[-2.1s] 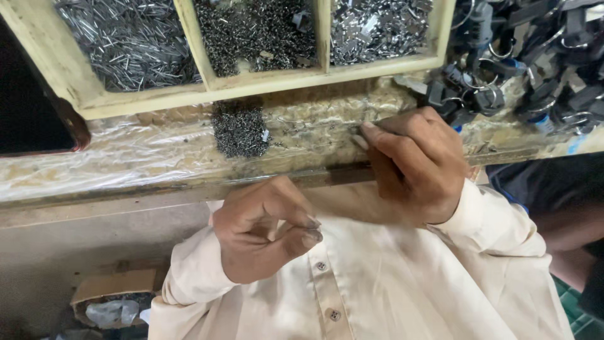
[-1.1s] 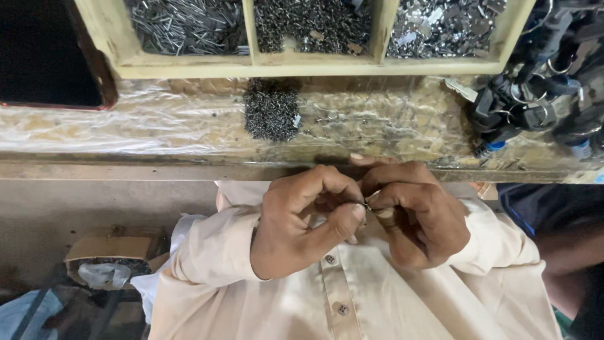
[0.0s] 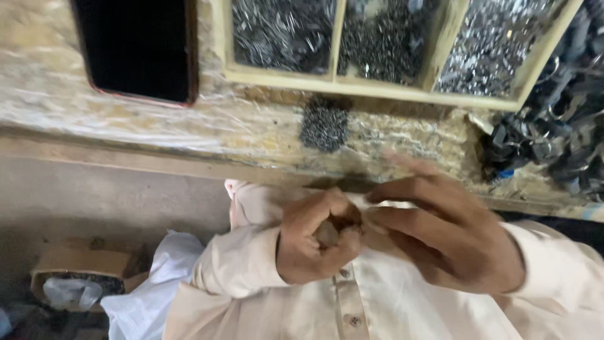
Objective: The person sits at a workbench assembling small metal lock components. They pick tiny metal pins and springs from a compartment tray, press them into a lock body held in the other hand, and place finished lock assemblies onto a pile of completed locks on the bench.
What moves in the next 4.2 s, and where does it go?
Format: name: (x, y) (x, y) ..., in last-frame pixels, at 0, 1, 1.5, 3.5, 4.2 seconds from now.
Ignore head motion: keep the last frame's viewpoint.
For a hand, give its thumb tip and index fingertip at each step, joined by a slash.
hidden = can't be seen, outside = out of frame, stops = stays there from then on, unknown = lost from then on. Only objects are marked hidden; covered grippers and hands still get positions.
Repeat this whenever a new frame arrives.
small metal lock insert: (360, 229) (376, 217) (385, 210) hidden (372, 234)
left hand: (359, 225)/(356, 216) (340, 211)/(342, 197) (373, 212)/(373, 211) (357, 201)/(363, 192) (359, 231)/(360, 229)
right hand: (361, 202)/(354, 188) (378, 184)/(371, 182) (400, 213)/(405, 211) outside (388, 229)/(397, 212)

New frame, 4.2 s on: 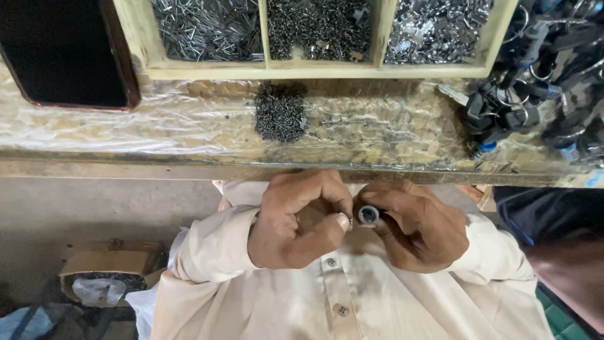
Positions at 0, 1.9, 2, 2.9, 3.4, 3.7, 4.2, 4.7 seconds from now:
grey lock cylinder: (368, 215) hidden hidden (329, 200) (369, 237) (358, 221) (368, 182) hidden
blue lock cap: hidden hidden (527, 7) (337, 197) (386, 239) (370, 225) (376, 182) hidden
bunch of black keys with lock cylinders: (495, 115) (495, 115) (495, 115) (495, 115) (495, 115) (465, 128) (427, 144) (439, 141)
left hand: (337, 220)/(338, 218) (341, 192)/(346, 192) (332, 189)/(336, 188) (318, 196)/(307, 171) (375, 252)/(383, 232) (363, 233)/(368, 211) (370, 192)/(380, 169) (383, 189)/(400, 167)
right hand: (374, 215)/(380, 196) outside (482, 5)/outside (356, 206)/(363, 189) (373, 241)/(375, 231) (460, 130)/(480, 112) (422, 197)/(433, 185) (448, 197)/(440, 192)

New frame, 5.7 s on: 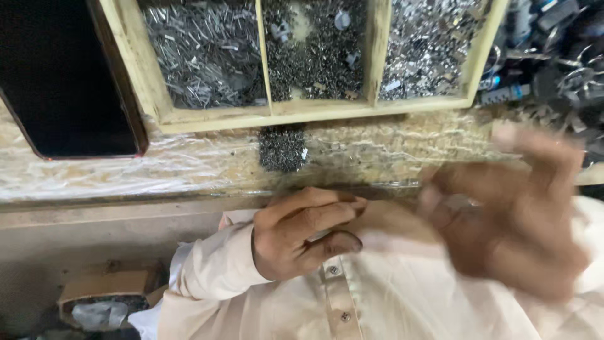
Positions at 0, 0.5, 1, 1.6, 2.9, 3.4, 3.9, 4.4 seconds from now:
small metal lock insert: hidden (367, 247) (341, 221) (328, 217) (367, 220) (323, 209) (333, 189) (334, 183)
left hand: (353, 250)/(353, 214) (377, 255)/(369, 242) (330, 223)/(330, 217) (322, 216)/(324, 209) (363, 221)/(358, 215) (321, 211)/(318, 203) (326, 194)/(327, 186) (327, 185)/(325, 180)
right hand: (423, 193)/(423, 192) (401, 171)/(407, 161) (391, 157)/(387, 149) (398, 153)/(396, 151) (380, 211)/(381, 207) (291, 98)/(261, 80) (279, 64)/(267, 49) (282, 45)/(259, 40)

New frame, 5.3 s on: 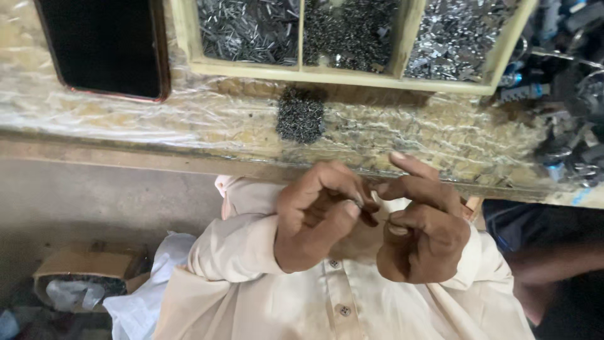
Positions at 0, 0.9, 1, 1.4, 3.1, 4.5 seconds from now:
small metal lock insert: (359, 203) (370, 216) (365, 214) (369, 217) hidden (344, 232)
left hand: (347, 209)/(352, 202) (358, 217)/(365, 212) (356, 217)/(360, 212) (360, 218)/(364, 213) (340, 199)/(345, 189) (337, 229)/(342, 227)
right hand: (388, 203)/(389, 214) (380, 215)/(391, 214) (373, 215)/(381, 217) (381, 218)/(384, 216) outside (377, 222)/(378, 203)

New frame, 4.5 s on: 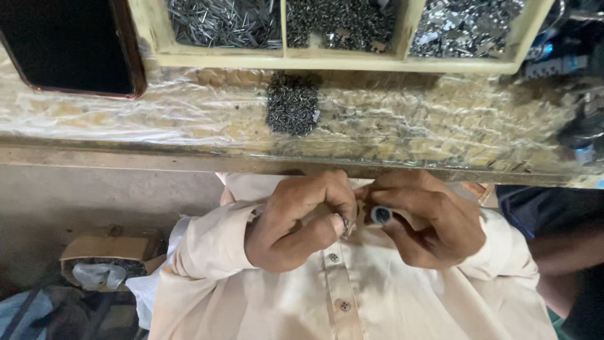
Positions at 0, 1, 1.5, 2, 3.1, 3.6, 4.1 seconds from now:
grey lock cylinder: (381, 215) (406, 191) hidden hidden (349, 220) (361, 188) (372, 185)
blue lock cap: hidden hidden hidden hidden (359, 224) (372, 191) (384, 190)
left hand: (340, 222)/(345, 220) (399, 212)/(401, 178) (354, 186)/(346, 186) (352, 185)/(357, 180) (361, 230)/(365, 187) (369, 201)/(377, 180) (380, 195)/(383, 174)
right hand: (384, 211)/(385, 192) (394, 195)/(417, 185) outside outside (362, 234)/(372, 238) (549, 50)/(579, 18) (590, 145)/outside

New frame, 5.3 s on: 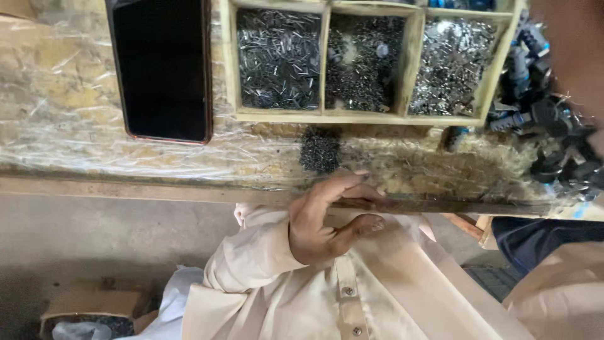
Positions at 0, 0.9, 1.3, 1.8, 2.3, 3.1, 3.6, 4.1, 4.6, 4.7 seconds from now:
small metal lock insert: hidden hidden (369, 249) (362, 235) (347, 231) (337, 226) (383, 227) (385, 233) (360, 237) (357, 247)
left hand: (372, 228)/(357, 175) (400, 296)/(404, 267) (363, 262)/(357, 249) (355, 243)/(350, 227) (342, 230)/(348, 225) (336, 226)/(339, 219) (376, 235)/(372, 226) (374, 238)/(371, 231) (360, 242)/(359, 232) (357, 247)/(357, 238)
right hand: (469, 61)/(468, 24) (398, 294)/(404, 291) (414, 183)/(422, 167) (413, 184)/(407, 173) (423, 170)/(422, 160) (421, 196)/(410, 188) (401, 223)/(400, 219) (402, 228)/(398, 224) (369, 212)/(365, 202) (345, 170)/(340, 150)

